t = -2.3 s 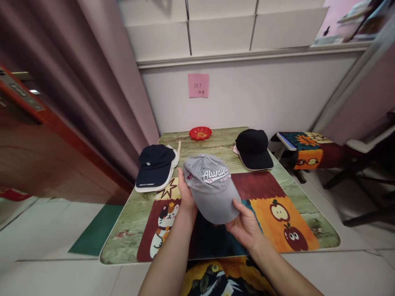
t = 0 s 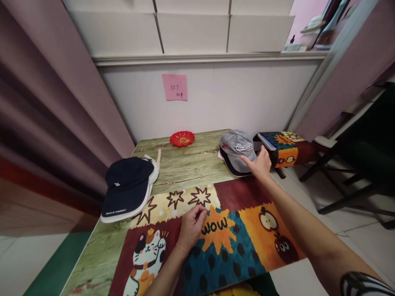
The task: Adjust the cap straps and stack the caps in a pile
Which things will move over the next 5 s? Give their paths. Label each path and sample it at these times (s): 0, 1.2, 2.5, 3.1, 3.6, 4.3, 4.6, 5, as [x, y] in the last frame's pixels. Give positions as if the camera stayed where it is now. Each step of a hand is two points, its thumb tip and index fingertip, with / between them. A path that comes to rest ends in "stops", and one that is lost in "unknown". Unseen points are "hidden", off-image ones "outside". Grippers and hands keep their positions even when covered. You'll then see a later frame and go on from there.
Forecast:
navy blue cap: [127, 186] [127, 186] [126, 186] [109, 174] [170, 182] [192, 194] [193, 169] [198, 186]
left hand: [207, 211]/[207, 216] [189, 203]/[189, 201] [113, 165]/[110, 169] [94, 163]/[92, 169] [146, 160]/[145, 167] [135, 174]/[171, 167] [171, 159]/[175, 157] [185, 177]/[186, 172]

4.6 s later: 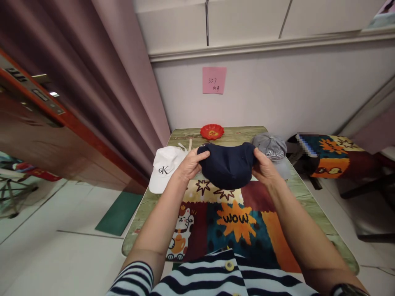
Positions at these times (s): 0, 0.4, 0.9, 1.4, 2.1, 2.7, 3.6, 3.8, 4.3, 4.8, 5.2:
navy blue cap: [227, 164] [228, 179] [228, 180] [223, 184] [229, 187] [228, 182] [226, 185] stops
left hand: [211, 154]/[212, 151] [219, 170]/[219, 166] [221, 167]/[220, 164] [223, 165]/[222, 165] [225, 169]/[227, 167] [220, 169]/[217, 163] [224, 173]/[220, 166] [224, 174]/[221, 167] [226, 176]/[224, 170] [225, 175]/[223, 170] [222, 174]/[220, 169]
right hand: [251, 151]/[244, 150] [244, 170]/[242, 168] [243, 163]/[243, 164] [232, 163]/[233, 165] [225, 164]/[229, 168] [238, 159]/[234, 164] [227, 169]/[228, 177] [228, 170]/[229, 178] [231, 166]/[232, 174] [227, 168]/[228, 174] [233, 172]/[235, 177]

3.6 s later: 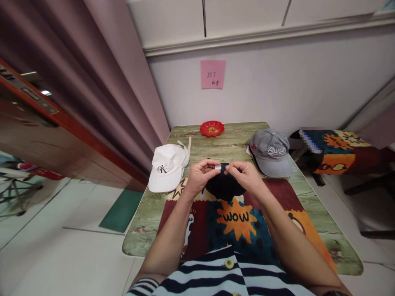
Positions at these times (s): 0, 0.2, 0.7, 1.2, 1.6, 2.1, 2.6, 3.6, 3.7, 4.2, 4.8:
left hand: [222, 172]/[219, 164] [223, 173]/[220, 166] [225, 175]/[223, 168] [224, 174]/[222, 168] [221, 173]/[219, 168] [222, 177]/[222, 172] [224, 179]/[223, 174] [217, 175]/[217, 177] [217, 176]/[217, 177] [213, 172]/[212, 172] [189, 155]/[199, 155]
right hand: [227, 167]/[227, 176] [227, 168]/[228, 177] [230, 164]/[232, 173] [226, 167]/[228, 173] [233, 171]/[234, 176] [228, 173]/[229, 176] [226, 171]/[229, 177] [229, 173]/[231, 178] [228, 173]/[230, 177] [230, 186]/[227, 180] [240, 159]/[232, 159]

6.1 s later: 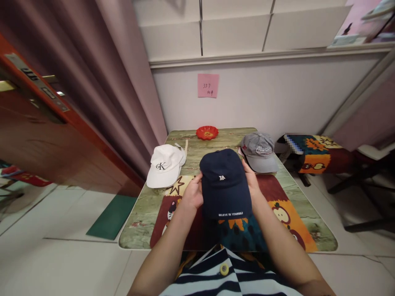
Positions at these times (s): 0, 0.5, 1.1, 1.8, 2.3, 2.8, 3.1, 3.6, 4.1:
navy blue cap: [225, 183] [226, 174] [259, 147] [262, 131] [260, 145] [259, 147] stops
left hand: [204, 172]/[213, 169] [197, 176]/[209, 179] [212, 183]/[213, 185] [213, 185]/[213, 186] stops
right hand: [239, 162]/[228, 161] [243, 187]/[241, 179] [273, 159]/[275, 155] [277, 151]/[278, 148] [275, 163]/[277, 160] [277, 164]/[277, 165] [268, 155]/[283, 153] [251, 158]/[275, 151] [251, 160]/[274, 153]

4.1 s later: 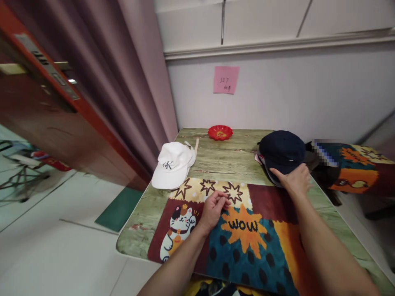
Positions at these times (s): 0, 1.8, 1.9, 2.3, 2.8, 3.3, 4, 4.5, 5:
navy blue cap: [282, 153] [289, 156] stops
white CK cap: [172, 164] [173, 160] [174, 156] [201, 146] [232, 173] [231, 179] [240, 186] [239, 188] [242, 192]
left hand: [227, 197]/[227, 198] [157, 172]/[158, 172] [159, 168]/[159, 167] [194, 172]/[191, 165] [198, 169]/[221, 165] [196, 159]/[219, 158] [220, 172]/[219, 170] [224, 174]/[221, 171] [236, 175]/[232, 174]

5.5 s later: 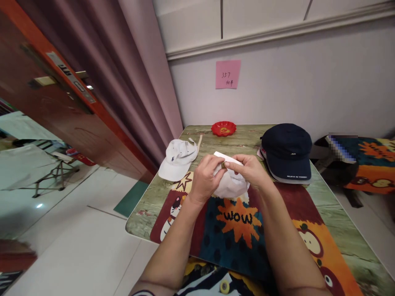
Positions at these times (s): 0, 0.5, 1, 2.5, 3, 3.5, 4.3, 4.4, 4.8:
left hand: [225, 168]/[228, 163] [222, 168]/[227, 164] [218, 166]/[216, 160] [225, 170]/[223, 163] [224, 171]/[222, 165] [222, 171]/[221, 166] [227, 173]/[227, 166] [226, 173]/[225, 165] [222, 170]/[223, 172]
right hand: [224, 164]/[232, 170] [222, 164]/[227, 168] [240, 154]/[240, 164] [227, 165]/[228, 171] [230, 165]/[231, 170] [234, 168]/[234, 171] [230, 170]/[230, 174] stops

